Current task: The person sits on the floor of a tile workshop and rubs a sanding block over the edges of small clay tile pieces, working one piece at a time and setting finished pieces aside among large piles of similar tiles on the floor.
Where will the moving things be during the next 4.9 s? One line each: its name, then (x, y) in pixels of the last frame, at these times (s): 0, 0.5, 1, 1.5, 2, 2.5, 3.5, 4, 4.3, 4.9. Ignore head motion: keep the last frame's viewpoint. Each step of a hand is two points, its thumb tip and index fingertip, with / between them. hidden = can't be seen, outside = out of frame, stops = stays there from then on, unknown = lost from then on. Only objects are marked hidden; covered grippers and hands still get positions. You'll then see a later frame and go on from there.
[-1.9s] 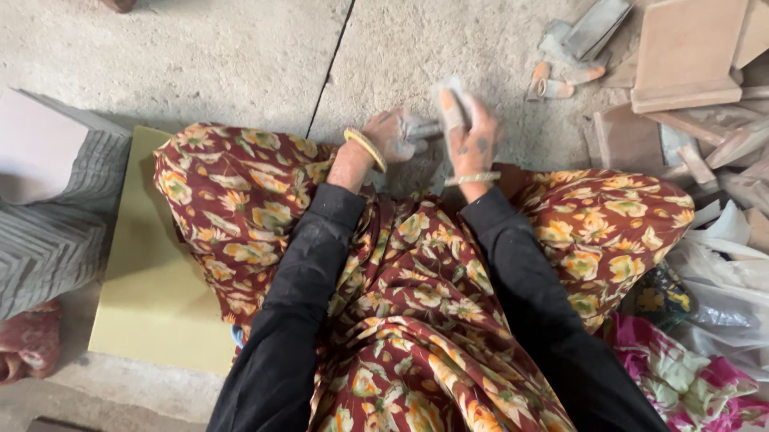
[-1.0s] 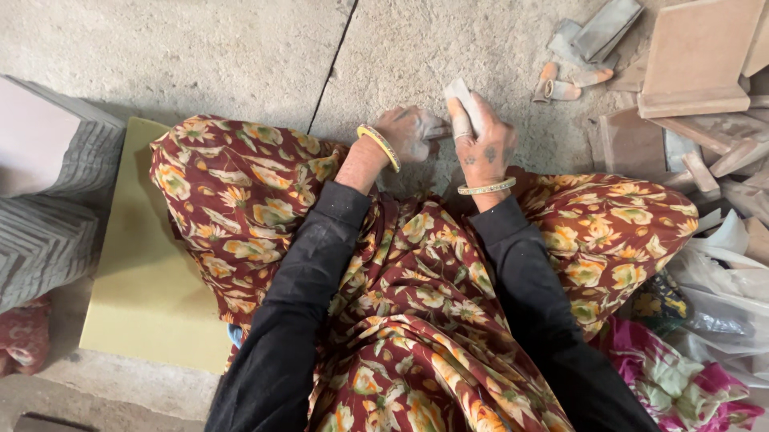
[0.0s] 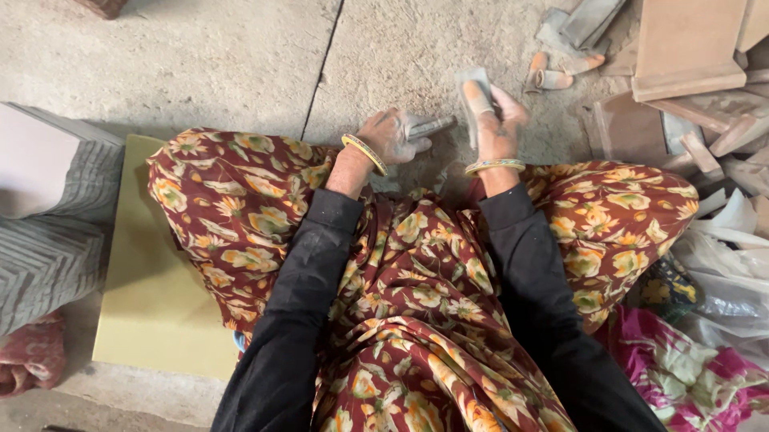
grey sanding block: (477, 103) (433, 115) (445, 111) (432, 119) (418, 126) (420, 117) (435, 100) (427, 120) (425, 122) (416, 126)
small clay tile piece: (429, 127) (418, 146) (418, 140) (416, 149) (409, 152) (407, 146) (419, 143) (411, 158) (416, 161) (407, 155)
left hand: (424, 147)/(432, 123) (418, 159)/(423, 144) (415, 157)/(424, 130) (418, 160)/(427, 139) (420, 159)/(418, 149) (413, 159)/(408, 142) (415, 165)/(417, 134) (428, 175)/(412, 150) (430, 180)/(428, 140) (429, 175)/(422, 127)
right hand: (466, 95)/(469, 83) (440, 116)/(443, 98) (438, 117)/(444, 98) (440, 119)/(441, 97) (427, 125)/(432, 106) (426, 110)/(433, 97) (443, 115)/(449, 83) (433, 129)/(445, 102) (430, 123)/(435, 105) (418, 128)/(423, 114)

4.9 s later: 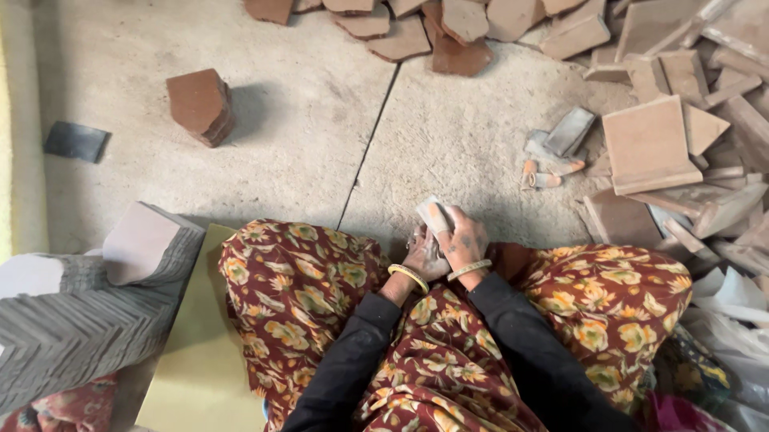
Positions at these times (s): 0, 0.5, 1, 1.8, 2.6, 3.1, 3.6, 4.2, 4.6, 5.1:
grey sanding block: (435, 217) (434, 218) (431, 216) (432, 220) (455, 225) (457, 224) (470, 229) (469, 220) (461, 220) (459, 208)
small clay tile piece: (430, 244) (431, 249) (429, 247) (433, 245) (446, 251) (449, 251) (439, 238) (443, 229) (448, 235) (448, 241)
left hand: (450, 261)/(442, 220) (457, 257)/(446, 221) (451, 259)/(446, 220) (446, 263)/(445, 232) (447, 270)/(464, 235) (446, 273)/(466, 252) (442, 258)/(458, 218) (443, 254)/(457, 210) (446, 255)/(465, 216) (441, 259)/(461, 222)
right hand: (436, 218)/(440, 207) (441, 220)/(441, 207) (447, 220)/(442, 204) (440, 228)/(441, 208) (448, 224)/(452, 215) (451, 221)/(462, 212) (468, 230)/(467, 218) (466, 216)/(474, 207) (459, 215)/(464, 206) (454, 211)/(459, 195)

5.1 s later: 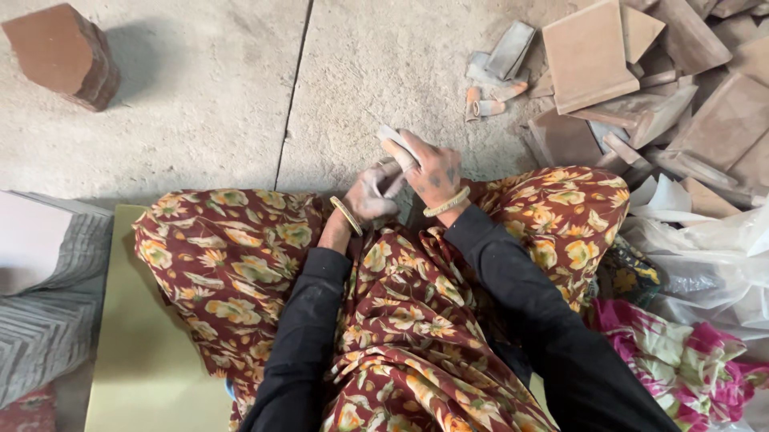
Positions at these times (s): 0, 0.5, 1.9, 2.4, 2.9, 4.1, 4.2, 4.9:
grey sanding block: (399, 146) (415, 163) (392, 128) (391, 137) (396, 140) (397, 134) (403, 121) (392, 131)
small clay tile piece: (395, 185) (384, 169) (396, 175) (392, 175) (384, 167) (392, 170) (395, 166) (391, 174)
left hand: (390, 204)/(406, 163) (388, 194)/(396, 147) (401, 180)/(398, 146) (399, 185)/(397, 148) (391, 180)/(388, 139) (396, 190)/(402, 151) stops
right hand: (394, 151)/(397, 132) (409, 162)/(410, 152) (395, 133)/(393, 115) (397, 138)/(396, 119) (400, 141)/(401, 134) (403, 134)/(406, 123) (414, 133)/(411, 114) (389, 125)/(396, 120)

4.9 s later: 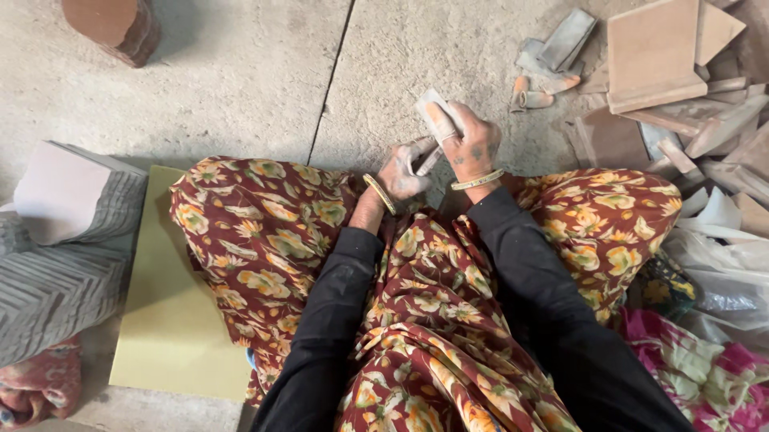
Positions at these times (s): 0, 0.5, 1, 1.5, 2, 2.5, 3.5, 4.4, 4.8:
grey sanding block: (437, 116) (442, 124) (454, 130) (436, 123) (433, 115) (416, 124) (412, 121) (425, 116) (422, 117)
small clay tile piece: (428, 161) (425, 157) (424, 152) (423, 155) (430, 158) (406, 161) (411, 158) (425, 152) (423, 155)
left hand: (428, 183)/(442, 136) (422, 184)/(446, 140) (419, 177)/(439, 132) (425, 172)/(434, 144) (435, 164)/(433, 135) (416, 170)/(413, 148) (417, 164)/(411, 130) (427, 165)/(424, 131) (425, 170)/(419, 129)
right hand: (436, 110)/(444, 105) (441, 118)/(450, 110) (455, 126)/(464, 117) (435, 123)/(436, 114) (442, 124)/(445, 107) (426, 134)/(430, 118) (421, 120)/(425, 110) (434, 111)/(440, 116) (436, 115)/(438, 120)

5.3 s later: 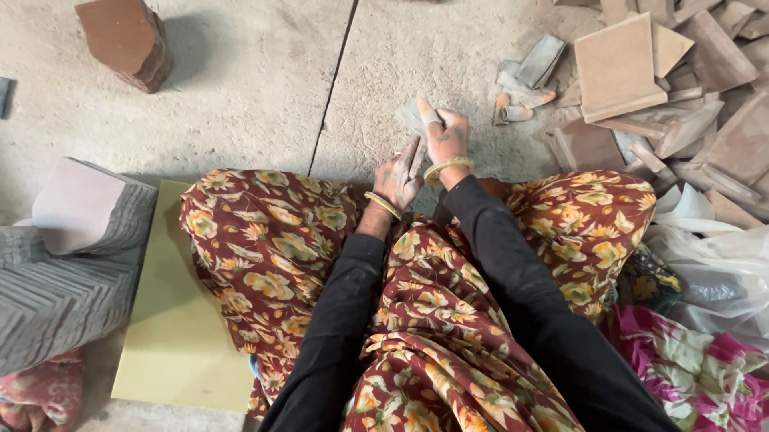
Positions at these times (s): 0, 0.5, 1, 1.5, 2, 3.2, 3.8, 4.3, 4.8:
grey sanding block: (417, 120) (390, 155) (403, 148) (402, 149) (407, 146) (395, 150) (401, 159) (418, 165) (409, 168)
small clay tile piece: (416, 158) (403, 189) (409, 180) (379, 163) (382, 153) (373, 161) (378, 163) (383, 156) (385, 165)
left hand: (418, 175)/(414, 138) (413, 188)/(408, 175) (414, 191)/(408, 187) (371, 179)/(363, 159) (370, 169)/(367, 158) (370, 176)/(366, 162) (376, 176)/(385, 159) (373, 168)/(372, 149) (381, 179)/(393, 166)
right hand: (429, 120)/(433, 126) (403, 152)/(407, 143) (420, 142)/(422, 144) (397, 146)/(408, 153) (407, 151)/(413, 147) (393, 147)/(395, 146) (401, 163)/(405, 154) (419, 161)/(420, 152) (409, 162)/(413, 152)

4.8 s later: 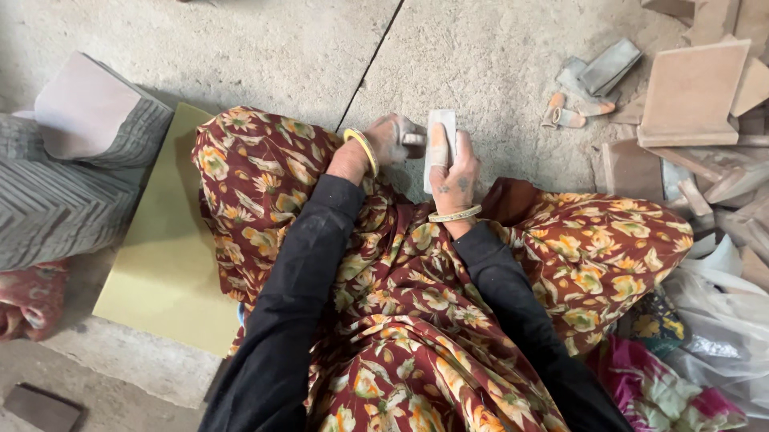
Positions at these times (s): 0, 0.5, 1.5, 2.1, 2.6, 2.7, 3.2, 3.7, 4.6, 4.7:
grey sanding block: (441, 149) (442, 134) (461, 138) (459, 138) (457, 129) (453, 122) (472, 137) (455, 135) (489, 107) (492, 98)
small clay tile piece: (413, 139) (417, 141) (437, 136) (438, 131) (439, 135) (440, 137) (442, 131) (435, 132) (481, 135) (484, 133)
left hand: (406, 152)/(421, 142) (406, 155)/(423, 140) (426, 160)/(428, 134) (433, 157)/(433, 135) (432, 155)/(433, 141) (433, 159)/(434, 144) (432, 150)/(433, 136) (428, 148)/(423, 137) (490, 159)/(487, 111) (489, 160)/(488, 113)
right hand: (443, 142)/(449, 133) (446, 140)/(446, 125) (463, 131)/(458, 125) (464, 137)/(466, 130) (454, 115)/(459, 121) (450, 111)/(455, 118) (473, 130)/(471, 124) (454, 129)/(458, 124) (481, 96)/(487, 107) (486, 92)/(492, 101)

